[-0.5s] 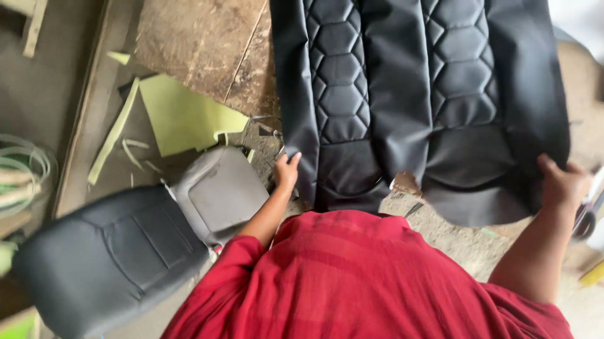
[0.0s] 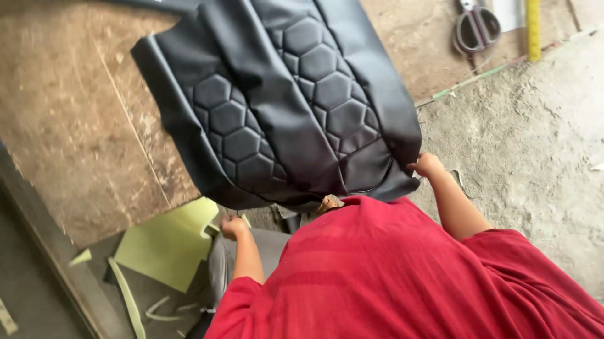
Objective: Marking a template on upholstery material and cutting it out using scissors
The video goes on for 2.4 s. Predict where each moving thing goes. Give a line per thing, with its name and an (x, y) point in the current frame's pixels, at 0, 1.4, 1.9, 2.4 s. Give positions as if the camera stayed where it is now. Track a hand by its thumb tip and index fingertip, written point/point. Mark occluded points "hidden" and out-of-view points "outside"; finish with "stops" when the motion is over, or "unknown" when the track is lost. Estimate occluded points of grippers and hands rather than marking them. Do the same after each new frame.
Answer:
black quilted leather seat cover: (278, 104) (289, 84) stops
long yellow ruler: (533, 28) (572, 7) (571, 45) (574, 154)
left hand: (230, 208)/(227, 211) (342, 95)/(322, 77) (302, 101)/(288, 86) (241, 105)/(210, 98)
right hand: (408, 163)/(417, 158) (542, 81)/(557, 81) (556, 89)/(556, 92) (561, 190)/(565, 191)

